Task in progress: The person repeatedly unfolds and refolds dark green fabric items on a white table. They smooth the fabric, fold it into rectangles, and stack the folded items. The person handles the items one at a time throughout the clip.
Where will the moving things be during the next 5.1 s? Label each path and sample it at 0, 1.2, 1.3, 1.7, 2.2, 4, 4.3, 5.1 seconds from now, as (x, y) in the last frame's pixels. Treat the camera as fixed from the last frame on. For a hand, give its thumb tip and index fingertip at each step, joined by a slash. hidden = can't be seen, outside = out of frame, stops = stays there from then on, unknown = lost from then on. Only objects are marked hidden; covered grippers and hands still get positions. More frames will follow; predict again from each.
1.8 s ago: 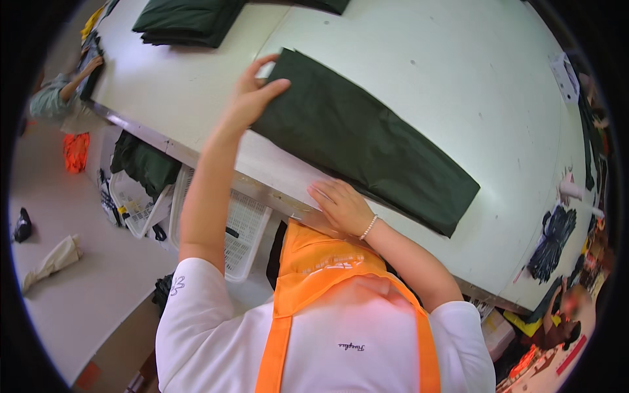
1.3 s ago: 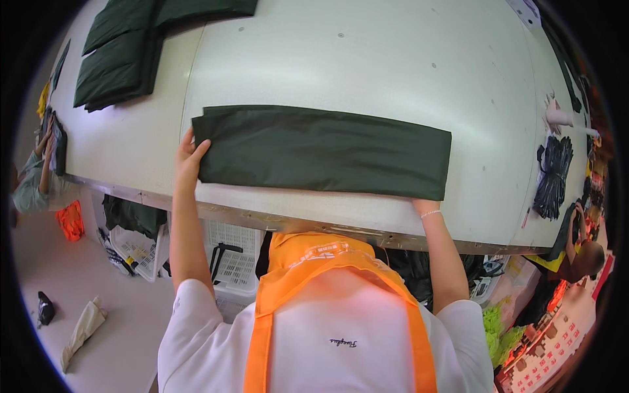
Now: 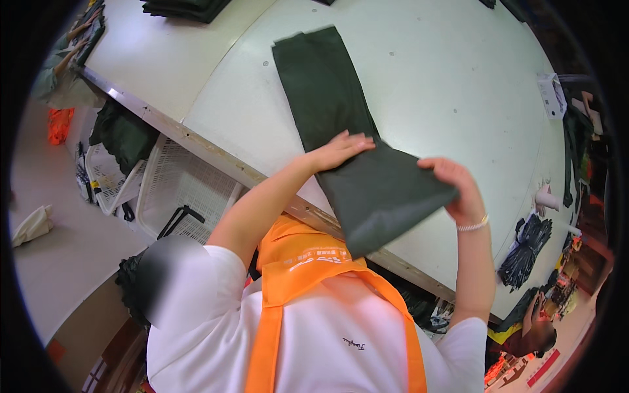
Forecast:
dark green rain pants: (354, 152) (369, 107) (364, 109) outside outside outside stops
dark green rain pants: hidden hidden hidden hidden hidden (525, 335) (404, 171) (338, 149)
left hand: (360, 141)/(371, 144) (353, 65)/(336, 52) (342, 58)/(330, 66) outside outside (427, 235)/(424, 220) (331, 95)/(357, 100) (246, 103)/(257, 103)
right hand: (438, 165)/(423, 158) (395, 157)/(406, 157) (403, 151)/(405, 154) (405, 35)/(406, 36) outside (488, 344)/(504, 343) (373, 216)/(397, 197) (385, 292)/(404, 293)

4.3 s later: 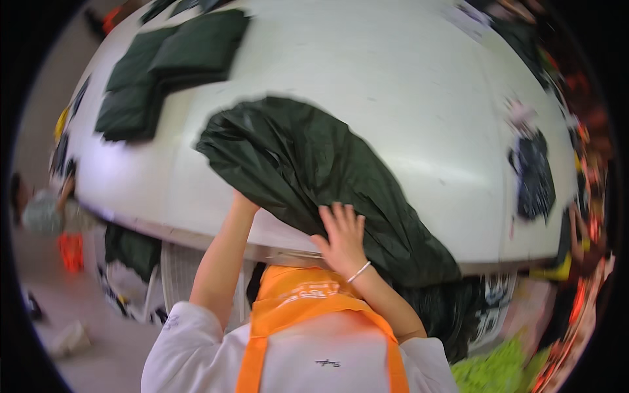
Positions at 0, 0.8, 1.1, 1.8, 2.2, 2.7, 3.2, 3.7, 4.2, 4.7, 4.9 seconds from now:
dark green rain pants: (329, 182) (283, 197) (292, 204) (287, 180) (264, 180) (270, 174) (260, 179) (263, 191) (247, 200) (265, 203) (278, 205)
left hand: (242, 160)/(266, 151) (195, 198)/(205, 194) (196, 194)/(198, 189) (243, 190)/(215, 176) (195, 203)/(180, 198) (205, 162)/(197, 151) (165, 197)/(151, 200) (294, 226)/(284, 204) (275, 237)/(262, 220) (243, 204)/(215, 184) (231, 204)/(205, 183)
right hand: (322, 234)/(332, 207) (404, 294)/(425, 285) (399, 284)/(409, 280) (364, 186)/(365, 160) (330, 187)/(325, 162) (304, 195)/(297, 179) (306, 200)/(307, 174) (269, 152)/(272, 133) (239, 151)/(229, 143) (257, 182)/(248, 161) (346, 184)/(340, 159)

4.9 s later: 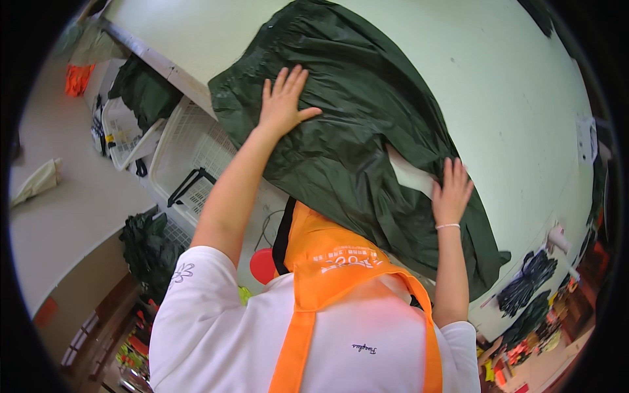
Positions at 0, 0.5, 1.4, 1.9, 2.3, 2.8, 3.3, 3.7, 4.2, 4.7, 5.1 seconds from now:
dark green rain pants: (369, 152) (410, 200) (466, 230) (455, 201) (474, 211) (474, 208) (441, 181) (428, 189) (448, 205) (473, 241) (493, 250)
left hand: (317, 111)/(304, 70) (349, 124)/(359, 98) (358, 139)/(378, 119) (357, 112)/(379, 91) (366, 105)/(372, 78) (369, 117)/(386, 91) (230, 106)/(213, 108) (244, 97)/(255, 95) (217, 99)/(236, 74) (211, 51)/(224, 46) (184, 19)/(200, 14)
right hand: (435, 183)/(450, 161) (437, 293)/(463, 290) (555, 265)/(548, 267) (516, 241)/(510, 242) (564, 236)/(569, 230) (570, 272)/(573, 264) (469, 294)/(474, 294) (475, 318)/(473, 320) (465, 306)/(460, 302) (487, 339)/(488, 335) (530, 316)/(525, 313)

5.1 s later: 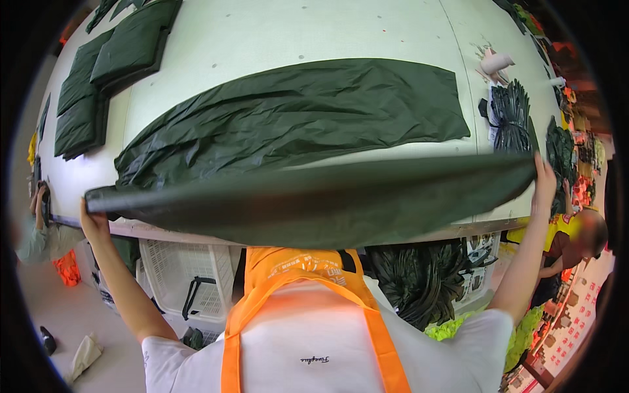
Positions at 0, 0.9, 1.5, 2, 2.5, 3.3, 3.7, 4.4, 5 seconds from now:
dark green rain pants: (310, 152) (317, 111) (296, 120) (293, 156) (257, 161) (240, 164) (251, 170) (293, 174) (344, 170)
left hand: (81, 202)/(86, 194) (189, 166)/(187, 153) (188, 197)/(181, 177) (188, 218)/(176, 196) (144, 147)/(140, 149) (134, 159)/(144, 166) (137, 169)/(140, 173) (243, 189)/(236, 160) (277, 179)/(264, 144)
right hand: (535, 152)/(529, 155) (454, 101)/(453, 106) (454, 138)/(455, 139) (471, 187)/(481, 183) (252, 110)/(260, 111) (216, 146)/(211, 123) (214, 178)/(209, 159) (258, 114)/(265, 107) (397, 141)/(409, 120)

